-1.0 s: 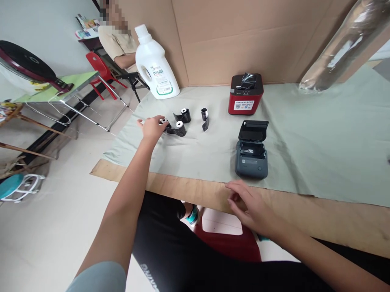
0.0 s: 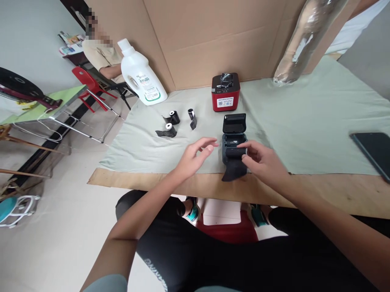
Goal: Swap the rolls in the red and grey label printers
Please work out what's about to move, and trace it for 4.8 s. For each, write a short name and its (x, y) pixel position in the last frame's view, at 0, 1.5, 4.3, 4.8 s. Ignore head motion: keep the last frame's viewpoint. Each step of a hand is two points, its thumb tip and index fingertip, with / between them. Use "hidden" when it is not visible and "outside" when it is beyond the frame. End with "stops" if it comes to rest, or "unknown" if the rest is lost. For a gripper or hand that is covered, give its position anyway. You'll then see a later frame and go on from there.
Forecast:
black label roll with white core: (236, 153) (234, 136) (237, 140) (237, 140)
left hand: (221, 154)/(223, 146) (225, 173)/(235, 160) unknown
right hand: (240, 157)/(236, 152) (237, 137)/(233, 132) unknown

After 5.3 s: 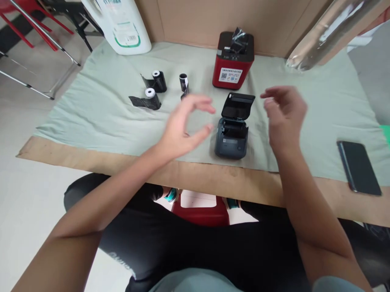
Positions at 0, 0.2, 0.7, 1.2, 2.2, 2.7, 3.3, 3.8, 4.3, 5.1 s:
grey label printer: (233, 135) (233, 135) (235, 137) (235, 143) (232, 140) (232, 134) (282, 72) (270, 75) (276, 81) (276, 81)
red label printer: (233, 62) (233, 62) (233, 62) (233, 62) (233, 62) (233, 62) (233, 62) (233, 62) (233, 66) (232, 118)
left hand: (221, 129)/(222, 106) (234, 140)/(235, 130) (230, 143)/(234, 142) (247, 117)/(247, 123) (227, 133)/(235, 117) (217, 132)/(232, 128) (218, 126)/(237, 115) (206, 87)/(210, 70) (227, 60)/(229, 47) (212, 138)/(212, 109)
right hand: (266, 100)/(264, 94) (251, 104)/(257, 88) (238, 126)/(235, 115) (238, 125)/(232, 113) (238, 132)/(233, 114) (218, 146)/(251, 122) (265, 84)/(310, 58) (255, 76)/(291, 46) (230, 76)/(250, 54) (224, 139)/(248, 116)

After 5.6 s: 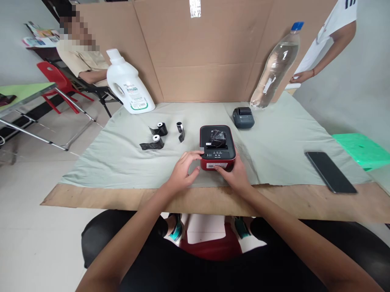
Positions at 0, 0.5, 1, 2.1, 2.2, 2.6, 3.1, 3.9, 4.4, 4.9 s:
black label roll with white core: hidden (216, 139) (216, 139) (218, 139) (219, 137) (212, 139) (145, 148) (152, 150) (144, 145) (116, 136)
left hand: (197, 166)/(202, 161) (195, 164)/(196, 160) (210, 141)/(210, 147) (206, 142)/(210, 145) (206, 142)/(211, 145) (207, 141)/(210, 135) (160, 143)/(157, 145) (154, 146)/(151, 144) (151, 143)/(145, 145) (123, 140)/(116, 137)
right hand: (215, 165)/(230, 143) (216, 165)/(229, 145) (219, 167)/(228, 147) (225, 179)/(229, 161) stops

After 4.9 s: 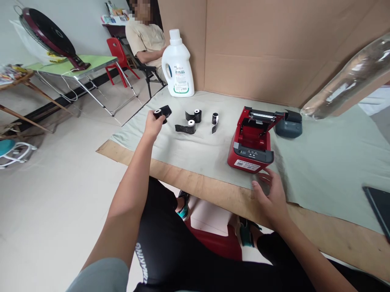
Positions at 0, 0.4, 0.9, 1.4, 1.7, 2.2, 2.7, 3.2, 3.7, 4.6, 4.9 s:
black label roll with white core: (161, 113) (169, 122) stops
black label roll with white core: (197, 116) (197, 116) (197, 116) (205, 104) (246, 154) (257, 176) (251, 173) (246, 177) (253, 147) (249, 147) (250, 146)
left hand: (164, 118)/(159, 114) (173, 126)/(170, 126) (186, 112)/(182, 103) (206, 109)/(201, 104) (232, 147)/(235, 149) (250, 181)/(248, 174) (245, 187)/(242, 171) (238, 184)/(234, 188) (235, 167)/(246, 170) (241, 151)/(246, 152) (242, 151)/(247, 152)
right hand: (253, 181)/(262, 168) (253, 180)/(262, 167) (253, 179)/(262, 167) (259, 180)/(266, 167) (264, 174)/(258, 169) (245, 189)/(247, 171) (246, 186)/(239, 180) (246, 182)/(243, 187) (261, 141)/(253, 137) (250, 140)/(247, 141) (254, 137)/(254, 142)

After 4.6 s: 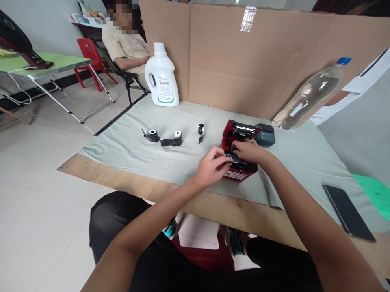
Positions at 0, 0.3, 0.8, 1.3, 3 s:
red label printer: (239, 155) (239, 155) (238, 157) (237, 158) (237, 127)
left hand: (229, 162)/(233, 162) (229, 162)/(234, 162) (233, 168)/(240, 169) (231, 166)/(227, 140) unknown
right hand: (235, 149)/(232, 150) (238, 146)/(238, 151) (252, 145)/(250, 142) (247, 155)/(253, 138) unknown

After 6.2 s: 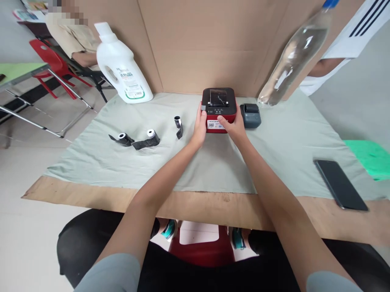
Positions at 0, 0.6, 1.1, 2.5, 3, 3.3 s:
red label printer: (219, 110) (220, 133) (217, 135) (214, 133) (211, 133) (211, 131)
left hand: (204, 108)/(206, 100) (205, 139)/(202, 123) (204, 141)/(202, 127) (202, 135)/(206, 126) (212, 129)/(213, 129) (214, 130)/(215, 128)
right hand: (218, 119)/(230, 96) (217, 148)/(232, 123) (215, 151)/(230, 126) (219, 149)/(235, 124) stops

